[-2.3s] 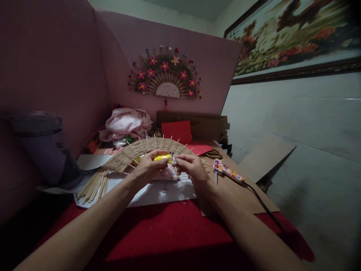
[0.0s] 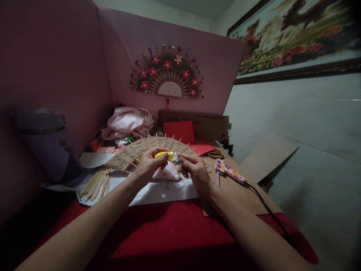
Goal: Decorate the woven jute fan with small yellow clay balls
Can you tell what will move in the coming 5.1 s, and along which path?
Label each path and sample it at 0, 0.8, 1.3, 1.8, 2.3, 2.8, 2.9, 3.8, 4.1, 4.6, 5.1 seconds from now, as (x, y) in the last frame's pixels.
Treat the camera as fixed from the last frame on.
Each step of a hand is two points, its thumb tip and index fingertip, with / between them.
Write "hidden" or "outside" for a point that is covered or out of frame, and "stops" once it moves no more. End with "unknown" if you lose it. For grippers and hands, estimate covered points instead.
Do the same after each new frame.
clear plastic packet of yellow clay: (165, 157) (165, 157) (167, 158) (170, 162) (169, 161) (166, 160) (166, 161) (164, 164) (165, 168) (166, 170) (167, 157)
left hand: (170, 154)/(169, 153) (168, 154)/(168, 153) (171, 155)/(171, 155) (174, 160)/(172, 161) (171, 155)/(168, 158) (168, 154)/(166, 157) (168, 153)/(167, 157) (170, 153)/(169, 163) (171, 153)/(169, 165) (171, 153)/(170, 165) (173, 155)/(168, 155)
right hand: (180, 157)/(174, 155) (172, 164)/(175, 162) (177, 160)/(177, 163) (178, 161)/(179, 163) (177, 160)/(179, 162) (181, 156)/(176, 160) (179, 159)/(175, 159) (173, 168)/(169, 163) (169, 172)/(166, 166) (171, 172)/(167, 168) (179, 163)/(172, 158)

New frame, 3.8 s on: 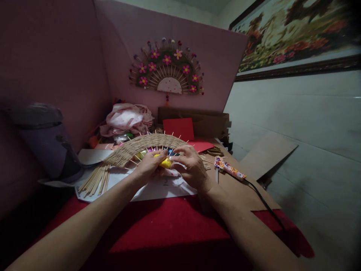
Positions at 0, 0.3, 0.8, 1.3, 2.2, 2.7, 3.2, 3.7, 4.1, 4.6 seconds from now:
clear plastic packet of yellow clay: (163, 161) (163, 164) (164, 167) (165, 154) (165, 154) (165, 156) (164, 156) (167, 159) (165, 160) (163, 159)
left hand: (169, 149)/(168, 159) (170, 150)/(168, 162) (170, 150)/(169, 162) (172, 151)/(167, 152) (171, 158)/(168, 150) (169, 160)/(168, 153) (170, 157)/(167, 155) (169, 154)/(170, 155) (168, 160)/(167, 157) (169, 159)/(167, 156)
right hand: (171, 164)/(168, 159) (168, 168)/(165, 163) (169, 169)/(166, 165) (178, 160)/(170, 155) (176, 158)/(171, 151) (174, 158)/(172, 153) (173, 160)/(170, 154) (176, 162)/(173, 158) (177, 165)/(172, 159) (171, 164)/(174, 160)

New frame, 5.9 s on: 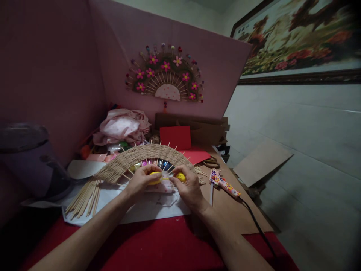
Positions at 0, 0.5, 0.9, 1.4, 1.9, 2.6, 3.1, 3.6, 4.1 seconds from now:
clear plastic packet of yellow clay: (155, 178) (154, 177) (153, 177) (157, 179) (155, 171) (163, 177) (166, 183) (167, 186) (167, 187)
small lump of yellow clay: (180, 177) (185, 176) (187, 172) (178, 185) (182, 178) stops
left hand: (163, 175)/(161, 172) (162, 172)/(160, 171) (161, 172)/(159, 170) (163, 171)/(162, 170) (162, 172)/(159, 165) (168, 180)/(167, 169) (164, 172)/(165, 173) (165, 174)/(166, 175) (165, 175)/(165, 175)
right hand: (171, 178)/(173, 175) (174, 173)/(175, 175) (180, 168)/(178, 169) (166, 183)/(166, 180) (168, 177)/(171, 171) (172, 172)/(172, 172) (174, 171)/(174, 174) (172, 173)/(172, 175) (172, 174)/(172, 176)

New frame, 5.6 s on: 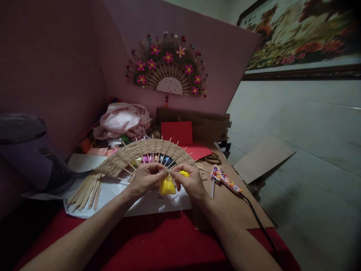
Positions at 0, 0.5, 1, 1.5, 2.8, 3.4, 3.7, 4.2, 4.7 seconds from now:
right hand: (171, 171)/(173, 174) (171, 173)/(172, 175) (170, 172)/(172, 176) (172, 171)/(174, 174) (173, 169)/(175, 175) (169, 173)/(173, 178) (174, 171)/(176, 177) (175, 167)/(177, 174) (181, 162)/(176, 168)

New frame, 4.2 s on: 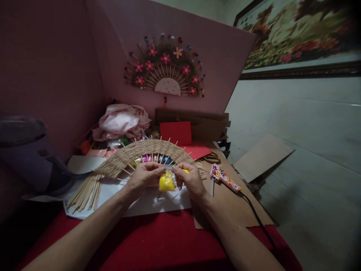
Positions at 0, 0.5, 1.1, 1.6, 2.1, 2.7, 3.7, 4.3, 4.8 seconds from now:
clear plastic packet of yellow clay: (166, 182) (164, 181) (127, 161) (96, 145) stops
right hand: (173, 167)/(175, 174) (179, 162)/(175, 168) (190, 157)/(188, 176) (176, 166)/(174, 163) (172, 169)/(172, 175) stops

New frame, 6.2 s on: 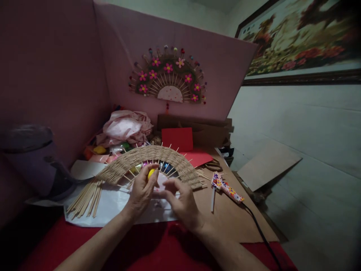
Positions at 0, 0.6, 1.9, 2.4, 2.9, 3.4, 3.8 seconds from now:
small lump of yellow clay: (152, 174) hidden (159, 190) hidden hidden hidden (152, 189)
left hand: (158, 171)/(160, 169) (160, 169)/(150, 192) (167, 177)/(165, 178) unknown
right hand: (166, 187)/(162, 187) (153, 216)/(161, 215) unknown

